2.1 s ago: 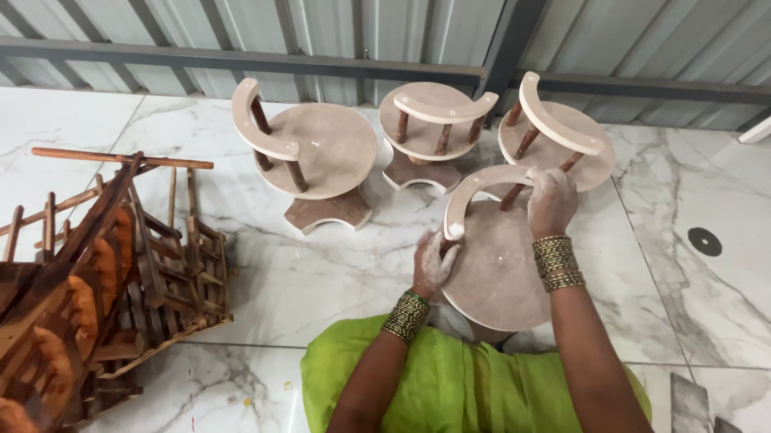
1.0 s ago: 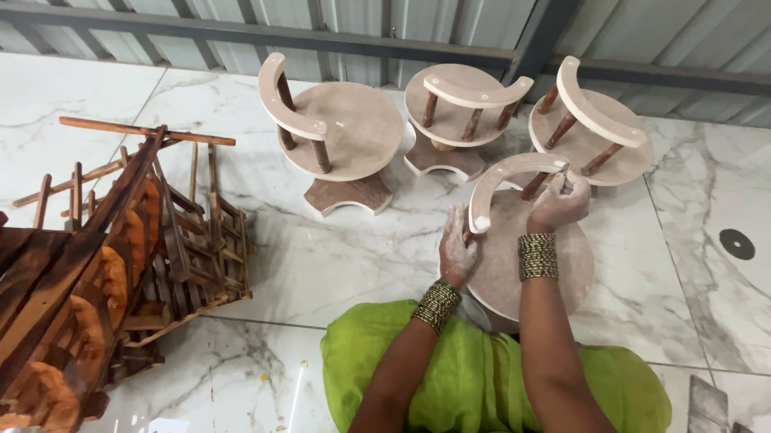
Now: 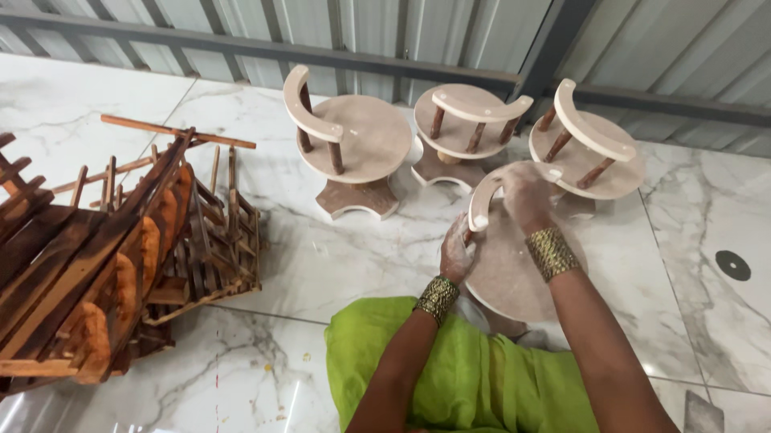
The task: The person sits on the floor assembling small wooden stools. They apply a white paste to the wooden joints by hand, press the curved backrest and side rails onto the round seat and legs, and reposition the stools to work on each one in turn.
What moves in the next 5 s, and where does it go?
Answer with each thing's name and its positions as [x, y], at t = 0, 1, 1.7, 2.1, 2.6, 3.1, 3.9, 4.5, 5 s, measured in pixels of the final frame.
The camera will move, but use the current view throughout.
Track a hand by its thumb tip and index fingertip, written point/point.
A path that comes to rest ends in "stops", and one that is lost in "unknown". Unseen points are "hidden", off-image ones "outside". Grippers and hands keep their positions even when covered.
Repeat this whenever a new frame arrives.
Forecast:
small wooden stool with curved backrest: [516, 256] [513, 262] [521, 258] [517, 256] [458, 228] [482, 238] [484, 230] stops
small folded piece of sandpaper: [505, 212] [506, 218] [576, 202] [617, 193] [526, 197] [544, 219] [566, 246] [571, 240] [571, 237]
left hand: [471, 243]/[470, 215] [473, 243]/[456, 218] [472, 240]/[458, 216] [478, 239]/[459, 235] [453, 227]/[430, 201] [488, 243]/[484, 219] [496, 224]/[497, 195] [496, 224]/[502, 188] [498, 214]/[500, 188]
right hand: [506, 178]/[497, 173] [495, 219]/[496, 214] [528, 165]/[522, 159] [616, 188]/[602, 179] [524, 209]/[505, 198] [569, 261]/[562, 251] [566, 250]/[563, 241] [556, 247]/[561, 231] [555, 242]/[567, 221]

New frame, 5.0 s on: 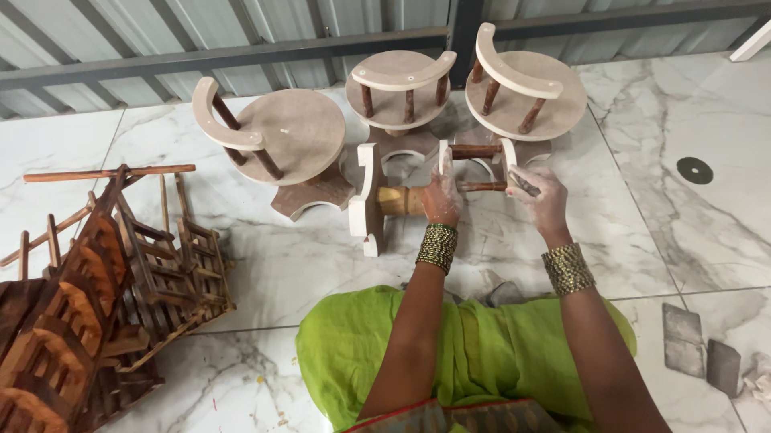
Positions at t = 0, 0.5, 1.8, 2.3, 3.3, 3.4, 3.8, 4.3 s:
small wooden stool with curved backrest: [438, 194] [441, 197] [441, 198] [440, 199] [441, 207] [437, 208] [436, 212] [430, 202]
small folded piece of sandpaper: [523, 183] [523, 187] hidden [447, 205] hidden hidden hidden [555, 179]
left hand: [451, 175]/[446, 149] [449, 194]/[448, 157] [444, 213]/[425, 182] [444, 205]/[437, 189] [444, 231]/[432, 203] [444, 232]/[432, 204] [435, 240]/[431, 213] [480, 215]/[467, 216]
right hand: [509, 191]/[515, 167] [507, 184]/[512, 170] [472, 142]/[475, 139] [450, 191]/[449, 190] [444, 147]/[448, 144] [437, 172]/[438, 168] [452, 147]/[454, 148] [557, 174]/[552, 172]

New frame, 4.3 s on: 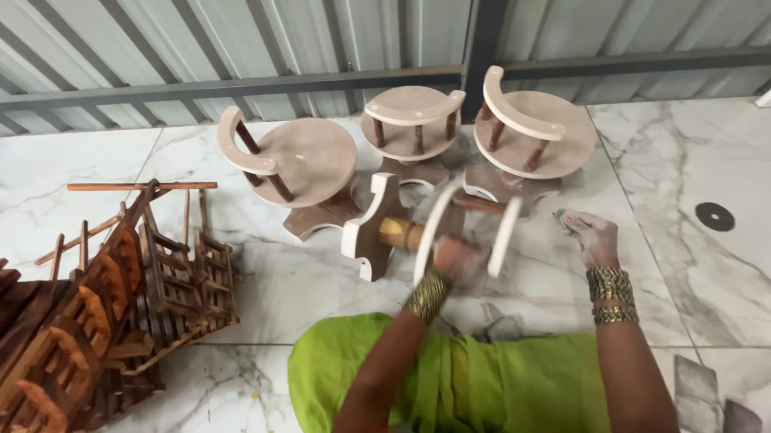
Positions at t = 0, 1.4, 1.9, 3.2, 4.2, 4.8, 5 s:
small wooden stool with curved backrest: [436, 232] [458, 231] [460, 234] [465, 230] [465, 229] [456, 211] [450, 207]
small folded piece of sandpaper: [563, 218] hidden hidden hidden [537, 287] [526, 277] [522, 274]
left hand: [485, 248]/[473, 248] [409, 233]/[409, 217] [413, 231]/[404, 224] [442, 245]/[423, 221] [465, 272]/[458, 267] [478, 241]/[492, 209] [471, 214]/[477, 187]
right hand: [564, 213]/[559, 210] [469, 168]/[464, 162] [482, 181]/[475, 172] [480, 268]/[481, 267] [542, 268]/[534, 263] [557, 264]/[553, 260] [559, 265]/[554, 260]

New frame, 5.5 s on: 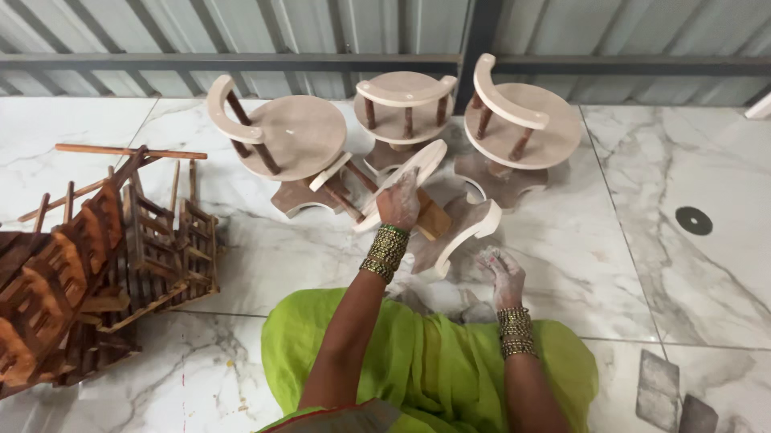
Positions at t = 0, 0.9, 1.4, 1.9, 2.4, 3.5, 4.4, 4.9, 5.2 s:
small wooden stool with curved backrest: [407, 192] [373, 203] [370, 207] [374, 204] [383, 200] stops
small folded piece of sandpaper: [492, 255] hidden hidden hidden hidden hidden [479, 232] [482, 226] [471, 216]
left hand: [411, 185]/[418, 165] [369, 205]/[360, 183] [370, 205]/[361, 183] [374, 202]/[363, 180] [384, 207]/[370, 183] [385, 214]/[375, 188] stops
right hand: [489, 249]/[488, 238] [443, 205]/[443, 195] [443, 222]/[435, 208] [443, 249]/[439, 245] [453, 234]/[451, 238] [457, 232]/[455, 223] [482, 226]/[481, 217] [474, 215]/[476, 205] [467, 207]/[474, 202]

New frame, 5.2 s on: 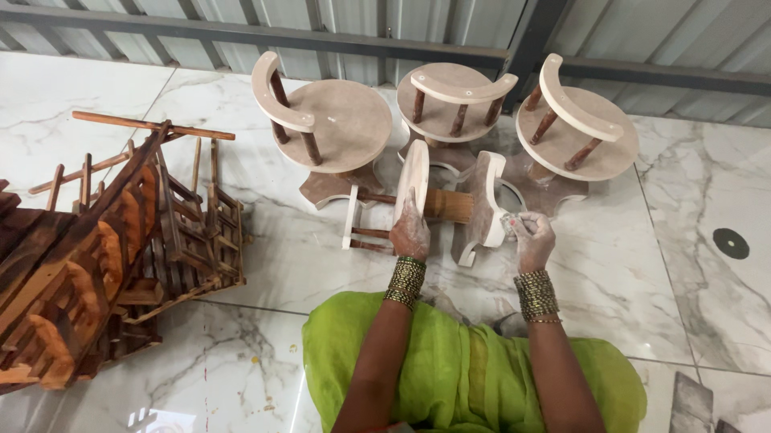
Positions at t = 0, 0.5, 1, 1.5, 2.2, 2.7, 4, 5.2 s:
small wooden stool with curved backrest: [418, 201] [417, 201] [414, 203] [410, 204] [400, 211] [406, 214] [417, 220] [422, 214]
small folded piece of sandpaper: [516, 224] [509, 249] [519, 228] [517, 262] [481, 274] hidden hidden hidden
left hand: [421, 217]/[409, 186] [421, 216]/[408, 186] [419, 224]/[404, 194] [489, 199]/[457, 165] [476, 139]/[479, 144] [510, 225]/[486, 189] [507, 267]/[485, 224] [430, 230]/[415, 198]
right hand: [512, 214]/[519, 209] [501, 234]/[507, 241] [509, 216]/[512, 217] [512, 247]/[511, 246] [475, 264]/[479, 254] [474, 264]/[476, 258] [496, 228]/[494, 224] [476, 158]/[489, 148]

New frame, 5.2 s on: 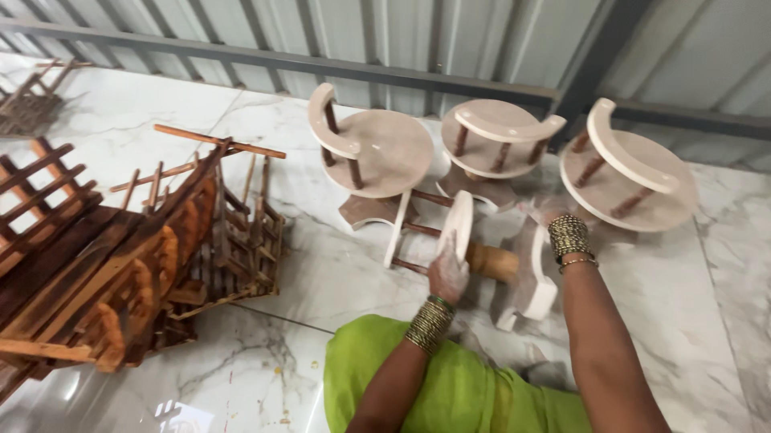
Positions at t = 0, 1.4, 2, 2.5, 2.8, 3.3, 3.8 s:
small wooden stool with curved backrest: [457, 247] [453, 236] [453, 246] [466, 257] [490, 264] [562, 268] [593, 270]
left hand: [464, 263]/[451, 230] [470, 244]/[447, 220] [402, 220]/[379, 222] [426, 242]/[397, 245] [438, 257]/[415, 258] [485, 243]/[472, 247] [531, 246]/[505, 234]
right hand: [518, 197]/[532, 188] [552, 307]/[546, 294] [523, 256]/[544, 249] [542, 264]/[559, 257] [571, 271]/[585, 264] [649, 286]/[654, 282] [677, 294]/[669, 307]

